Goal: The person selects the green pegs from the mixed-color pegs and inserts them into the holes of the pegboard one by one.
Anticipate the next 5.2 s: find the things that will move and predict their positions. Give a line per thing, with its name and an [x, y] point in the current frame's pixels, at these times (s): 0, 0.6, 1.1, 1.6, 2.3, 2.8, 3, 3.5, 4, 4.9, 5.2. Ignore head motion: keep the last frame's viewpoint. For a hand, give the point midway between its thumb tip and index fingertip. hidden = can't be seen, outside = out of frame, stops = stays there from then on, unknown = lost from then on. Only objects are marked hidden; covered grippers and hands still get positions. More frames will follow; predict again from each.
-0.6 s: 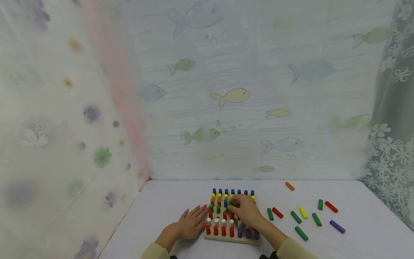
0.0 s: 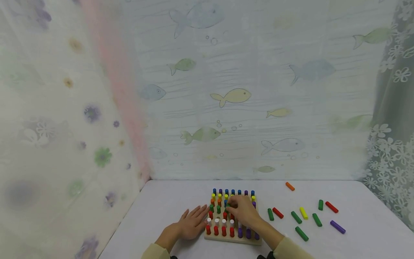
right hand: [223, 207] [222, 208] [222, 210] [228, 212] [249, 211] [265, 208] [274, 205] [293, 199] [313, 202] [318, 206] [316, 205]

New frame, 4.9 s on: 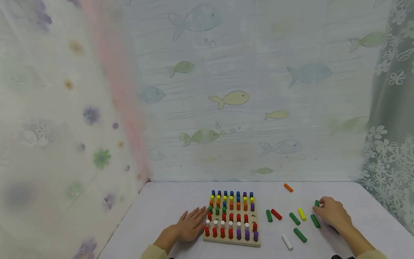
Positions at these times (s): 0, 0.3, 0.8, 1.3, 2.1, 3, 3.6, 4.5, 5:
green peg: [318, 204] [315, 204] [309, 202] [300, 199] [286, 198] [276, 198] [268, 198] [259, 200] [253, 202]
right hand: [316, 207] [314, 206] [309, 207] [300, 203] [287, 197] [277, 197] [269, 197] [258, 198] [253, 200]

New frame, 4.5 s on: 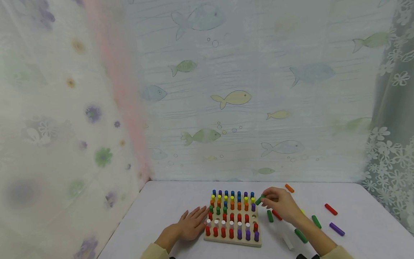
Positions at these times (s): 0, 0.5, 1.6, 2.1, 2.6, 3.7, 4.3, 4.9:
green peg: [260, 200] [255, 203] [243, 209] [237, 210] [235, 211] stops
right hand: [259, 198] [254, 200] [241, 207] [236, 207] [233, 208] [229, 210] [235, 209] [260, 199]

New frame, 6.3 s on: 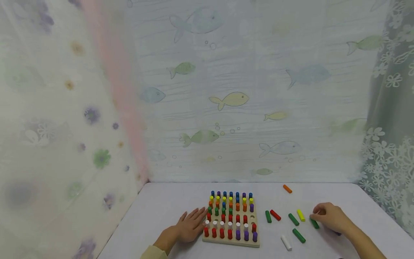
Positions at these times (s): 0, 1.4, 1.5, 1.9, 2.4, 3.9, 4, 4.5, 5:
green peg: [314, 222] [310, 218] [310, 216] [305, 213] [296, 210] [264, 206] [262, 207] [253, 210] [246, 211]
right hand: [309, 215] [305, 211] [305, 209] [301, 205] [294, 203] [264, 203] [262, 203] [253, 206] [246, 206]

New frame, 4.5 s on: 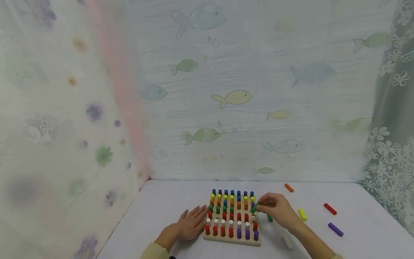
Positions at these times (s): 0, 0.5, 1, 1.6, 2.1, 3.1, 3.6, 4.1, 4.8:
green peg: [255, 209] [248, 209] [244, 210] [242, 211] stops
right hand: [254, 205] [247, 205] [243, 208] [241, 208] [240, 209] [238, 210] [246, 209] [262, 206] [289, 207]

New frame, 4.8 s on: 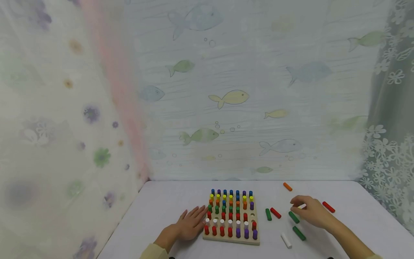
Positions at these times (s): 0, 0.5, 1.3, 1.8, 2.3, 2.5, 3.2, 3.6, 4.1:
green peg: [294, 217] [294, 217] [290, 217] [287, 216] [286, 212] [285, 212] [271, 211] [264, 210] [257, 209]
right hand: [287, 206] [291, 214] [288, 219] [286, 218] [287, 213] [284, 211] [270, 209] [264, 209] [256, 207]

